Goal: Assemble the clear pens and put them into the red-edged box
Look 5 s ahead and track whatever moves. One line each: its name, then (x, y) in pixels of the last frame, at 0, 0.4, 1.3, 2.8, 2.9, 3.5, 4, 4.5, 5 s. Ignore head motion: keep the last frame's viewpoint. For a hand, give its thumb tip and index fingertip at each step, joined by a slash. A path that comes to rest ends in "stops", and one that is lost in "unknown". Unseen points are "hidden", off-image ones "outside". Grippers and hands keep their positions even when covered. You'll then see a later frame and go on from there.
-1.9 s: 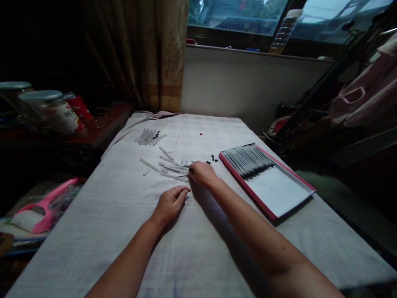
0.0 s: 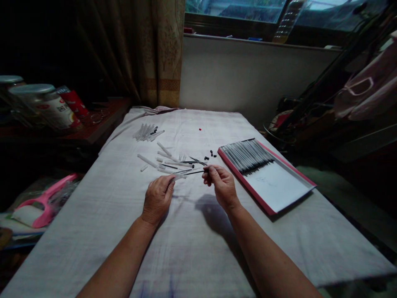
clear pen barrel: (176, 177) (179, 184) (176, 178) (181, 185) stops
black ink refill: (195, 172) (188, 180) hidden hidden hidden hidden hidden hidden hidden
small black end plug: (207, 157) (207, 157) (194, 165) (191, 184) stops
left hand: (173, 182)/(176, 177) (179, 187)/(182, 180) (175, 183)/(178, 177) (181, 189)/(184, 183) stops
right hand: (209, 166)/(203, 169) (193, 177)/(187, 176) (194, 169)/(190, 166) (192, 185)/(188, 184) (193, 184)/(191, 190) (193, 186)/(191, 186) (193, 186)/(190, 187) (193, 186)/(191, 189) (192, 182)/(196, 194)

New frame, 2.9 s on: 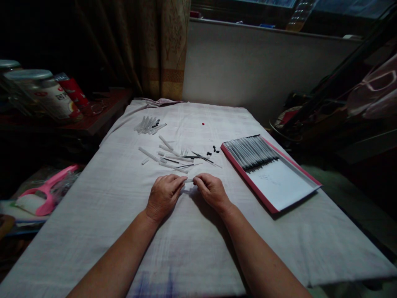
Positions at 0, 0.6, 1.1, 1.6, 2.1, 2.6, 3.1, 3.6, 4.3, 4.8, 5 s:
clear pen barrel: (183, 180) (184, 180) (183, 180) (183, 181) (183, 180) (180, 171) (163, 170) (161, 165) (184, 180) (187, 181) (188, 182)
small black end plug: (194, 180) (194, 179) (193, 179) (193, 180) (194, 179) (197, 174) (180, 176) hidden hidden hidden hidden
clear pen cap: hidden hidden hidden hidden hidden hidden (185, 153) (185, 153) (204, 176) (202, 178) (199, 180)
left hand: (183, 185)/(187, 178) (183, 185)/(186, 178) (182, 184)/(186, 178) (182, 185)/(186, 179) (182, 183)/(187, 178) (176, 173)/(175, 172) (161, 165)/(164, 168) (164, 166)/(170, 167) (182, 185)/(186, 179) (183, 187)/(188, 181) (184, 188)/(189, 182)
right hand: (195, 179)/(193, 185) (195, 181)/(193, 181) (194, 181)/(192, 182) (194, 181)/(192, 184) (193, 177)/(197, 189) (199, 169)/(197, 181) (189, 162)/(188, 173) (185, 154)/(188, 152) (203, 178)/(202, 175) (200, 180)/(199, 177) (198, 182)/(196, 178)

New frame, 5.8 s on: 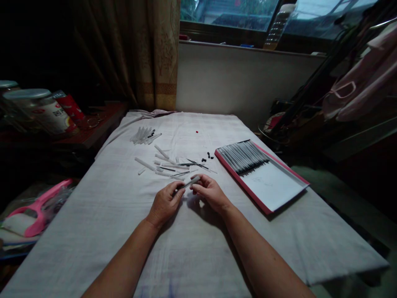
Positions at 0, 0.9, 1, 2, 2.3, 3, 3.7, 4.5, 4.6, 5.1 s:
clear pen barrel: (187, 185) (227, 154) (227, 154) hidden hidden hidden hidden hidden hidden hidden
clear pen cap: (195, 180) (222, 149) (223, 150) hidden hidden hidden hidden hidden hidden hidden
clear pen barrel: (176, 176) (176, 176) (176, 176) (176, 177) (172, 178) (167, 177) (169, 179) (147, 168) (148, 168) (169, 176)
black ink refill: hidden hidden hidden (191, 165) (190, 164) (189, 174) (190, 176) hidden hidden hidden
clear pen cap: hidden hidden hidden hidden hidden hidden (165, 165) (157, 160) (156, 160) (188, 174)
left hand: (184, 190)/(186, 187) (180, 190)/(182, 180) (180, 189)/(182, 180) (178, 187)/(180, 179) (170, 186)/(171, 180) (164, 182)/(166, 177) (165, 183)/(169, 178) (146, 176)/(148, 172) (147, 176)/(148, 171) (165, 182)/(168, 176)
right hand: (190, 187)/(191, 183) (223, 152)/(226, 150) (223, 151)/(226, 150) (186, 177)/(183, 178) (193, 168)/(190, 168) (201, 175)/(197, 175) (200, 173)/(197, 174) (157, 163)/(158, 163) (157, 163)/(157, 162) (186, 174)/(185, 171)

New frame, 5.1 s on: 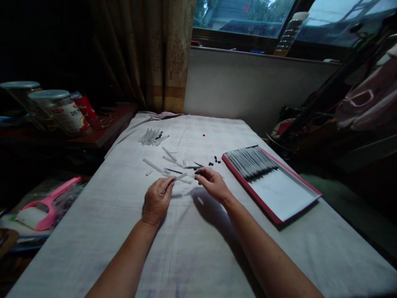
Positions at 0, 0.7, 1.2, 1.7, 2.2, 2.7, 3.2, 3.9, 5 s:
clear pen barrel: (177, 178) (185, 185) (184, 186) (181, 182) (182, 182) (187, 187) (188, 187) stops
clear pen cap: (197, 176) (197, 182) (198, 183) (205, 183) stops
small black end plug: hidden hidden (212, 164) (212, 164) (211, 163) (204, 185) (201, 186) stops
left hand: (173, 183)/(175, 177) (180, 189)/(183, 184) (180, 190)/(183, 185) (177, 187)/(180, 183) (178, 188)/(180, 183) (182, 191)/(185, 186) (183, 193)/(185, 188) stops
right hand: (194, 176)/(192, 174) (201, 183)/(196, 181) (201, 185)/(197, 182) (206, 181)/(203, 179) (213, 163)/(211, 162) (204, 185)/(201, 181) (201, 188)/(198, 186) (201, 189)/(197, 187) (203, 188)/(201, 189)

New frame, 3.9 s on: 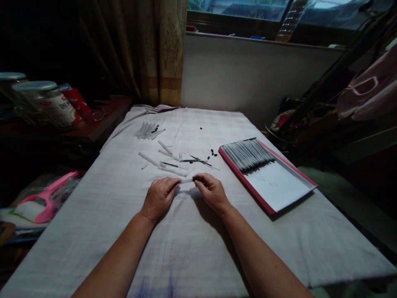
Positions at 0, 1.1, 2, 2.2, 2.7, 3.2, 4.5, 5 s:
clear pen barrel: (183, 181) (185, 182) (185, 183) (184, 180) (174, 177) (173, 175) (184, 182) (186, 185)
clear pen cap: (198, 177) (198, 177) (198, 177) (198, 177) (198, 177) (197, 178) (193, 181) (192, 184)
left hand: (178, 186)/(181, 181) (179, 187)/(182, 183) (180, 187)/(183, 183) (178, 183)/(178, 177) (169, 172)/(169, 174) (168, 171)/(167, 171) (178, 188)/(183, 181) (182, 191)/(186, 185)
right hand: (195, 181)/(192, 180) (197, 181)/(195, 182) (196, 182)/(198, 191) (199, 177)/(202, 191) (191, 181)/(192, 194) (191, 178)/(192, 193) (198, 183)/(193, 181) (195, 185)/(190, 184)

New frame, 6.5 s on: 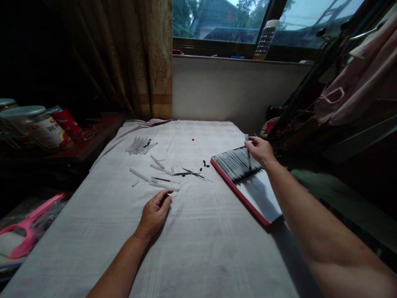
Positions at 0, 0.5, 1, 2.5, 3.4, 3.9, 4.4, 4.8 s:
clear pen cap: (247, 140) (240, 152) hidden hidden hidden hidden hidden hidden
clear pen barrel: (172, 188) (172, 188) (172, 188) (160, 184) (172, 192) (173, 192) (172, 190) (170, 188)
black ink refill: (196, 175) (196, 175) (196, 175) (190, 174) (196, 189) (196, 188) hidden hidden
left hand: (171, 197)/(172, 192) (172, 195)/(173, 192) (170, 195)/(173, 192) (162, 190)/(162, 186) (167, 197)/(171, 191) (169, 198)/(172, 191) (169, 197)/(171, 192) (166, 195)/(169, 189)
right hand: (245, 142)/(245, 140) (238, 152)/(239, 152) (205, 158)/(204, 158) (197, 176)/(198, 176) (215, 181)/(212, 181) (215, 180)/(212, 180) (187, 188)/(182, 178) (185, 178)/(183, 176)

